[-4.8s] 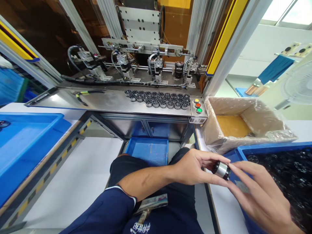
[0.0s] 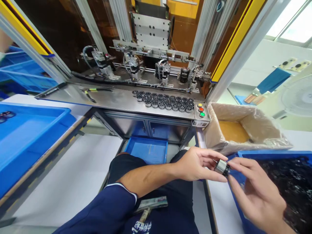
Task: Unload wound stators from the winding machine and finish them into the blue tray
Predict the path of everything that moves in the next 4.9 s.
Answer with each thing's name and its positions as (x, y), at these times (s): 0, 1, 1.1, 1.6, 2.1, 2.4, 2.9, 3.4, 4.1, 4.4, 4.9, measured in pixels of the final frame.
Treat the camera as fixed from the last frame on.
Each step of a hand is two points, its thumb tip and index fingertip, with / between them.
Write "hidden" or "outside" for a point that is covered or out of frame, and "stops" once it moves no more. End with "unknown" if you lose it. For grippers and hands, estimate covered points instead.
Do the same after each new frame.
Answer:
steel stator core: (221, 167) (219, 164) (219, 164) (219, 164) (218, 163) (219, 159) (208, 155) (224, 163) (223, 169) stops
black plastic end cap: (227, 170) (224, 167) (224, 166) (224, 167) (222, 166) (222, 163) (204, 154) (219, 160) (218, 166) stops
black plastic end cap: hidden hidden hidden hidden hidden hidden hidden (234, 169) (229, 172) stops
left hand: (227, 197)/(228, 161) (225, 191)/(226, 159) (225, 191)/(226, 159) (224, 190)/(225, 158) (226, 181)/(227, 158) (223, 169)/(232, 155) (221, 167)/(220, 153) (236, 185)/(235, 158) (231, 199)/(231, 163) (230, 197)/(230, 163) (230, 195)/(230, 163)
right hand: (229, 174)/(229, 164) (225, 170)/(226, 159) (225, 170)/(226, 159) (225, 170)/(227, 159) (226, 170)/(229, 159) (226, 162)/(233, 147) (250, 167)/(255, 168) (241, 171)/(240, 167) (228, 174)/(232, 165) (228, 175)/(232, 166) (229, 175)/(232, 164)

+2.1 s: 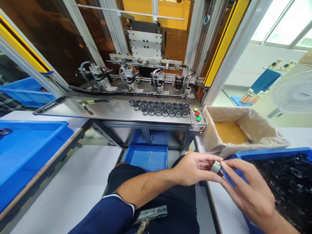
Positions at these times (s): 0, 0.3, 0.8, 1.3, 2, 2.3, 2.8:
steel stator core: (216, 168) (216, 163) (206, 159) (221, 167) (221, 173) stops
black plastic end cap: (220, 170) (220, 167) (202, 159) (216, 164) (216, 170) stops
black plastic end cap: hidden hidden hidden (232, 172) (227, 176) stops
left hand: (224, 186)/(225, 161) (221, 173)/(229, 158) (220, 172)/(218, 157) (233, 189)/(232, 161) (230, 204)/(228, 166) (229, 202)/(228, 166) (229, 200)/(228, 166)
right hand: (224, 174)/(225, 163) (224, 165)/(229, 150) (252, 168)/(256, 169) (239, 174)/(237, 170) (226, 178)/(228, 169) (227, 179)/(229, 170) (228, 179)/(228, 167)

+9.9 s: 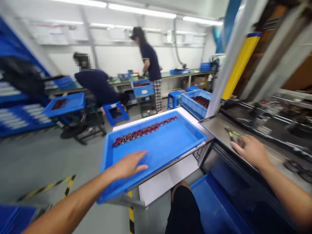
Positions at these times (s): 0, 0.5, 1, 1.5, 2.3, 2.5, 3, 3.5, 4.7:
green and black cutting pliers: (233, 136) (236, 138) (239, 138) (270, 137) (249, 101) (249, 102) (249, 103) (251, 101) (309, 117)
left hand: (146, 167)/(148, 154) (201, 214)/(201, 193) (210, 119)/(206, 112) (227, 127)/(219, 117) (259, 159)/(254, 156) (260, 158)/(255, 155) (260, 158)/(254, 156) (259, 158)/(255, 155) (263, 154)/(257, 152)
right hand: (234, 144)/(239, 145) (235, 147)/(240, 145) (240, 150)/(243, 146) (266, 135)/(262, 145) (255, 94)/(248, 98) (255, 95)/(248, 99) (255, 96)/(247, 100) (255, 93)/(249, 97) outside/(302, 114)

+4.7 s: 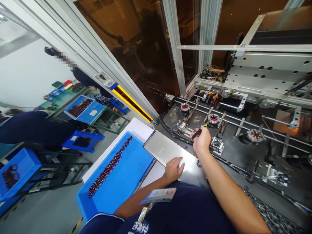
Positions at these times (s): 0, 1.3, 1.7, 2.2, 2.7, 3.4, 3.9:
green and black cutting pliers: (199, 131) (244, 150) (246, 150) outside outside (199, 177) (190, 163)
left hand: (183, 163)/(183, 159) (183, 163)/(183, 159) (183, 163)/(183, 159) (183, 163)/(183, 159) (184, 163)/(183, 159) (186, 171)/(185, 178) (185, 171)/(183, 168)
right hand: (203, 123)/(199, 125) (248, 149)/(244, 149) (246, 149)/(245, 150) outside/(310, 184) outside (198, 188)/(197, 174) (188, 179)/(189, 170)

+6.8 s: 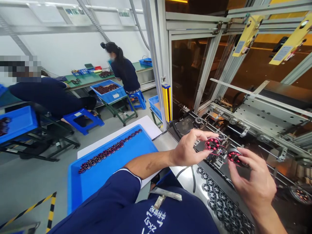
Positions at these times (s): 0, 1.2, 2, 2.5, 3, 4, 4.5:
red wound stator: (213, 144) (218, 141) (171, 149) (181, 149) hidden hidden hidden
red wound stator: (235, 157) (241, 154) (178, 157) hidden hidden hidden hidden
copper wound stator: (300, 194) (300, 194) (300, 194) (300, 194) (260, 157) (266, 156) (265, 148)
left hand: (212, 152)/(206, 143) (214, 140)/(216, 142) (175, 148)/(174, 146) (210, 143)/(211, 138) (246, 160)/(252, 160) (262, 159)/(260, 160) (255, 157)/(251, 149)
right hand: (230, 159)/(237, 157) (252, 152)/(236, 151) (175, 153)/(176, 155) (262, 181)/(263, 179) (302, 187)/(303, 192) (291, 192)/(294, 192) (294, 187)/(301, 195)

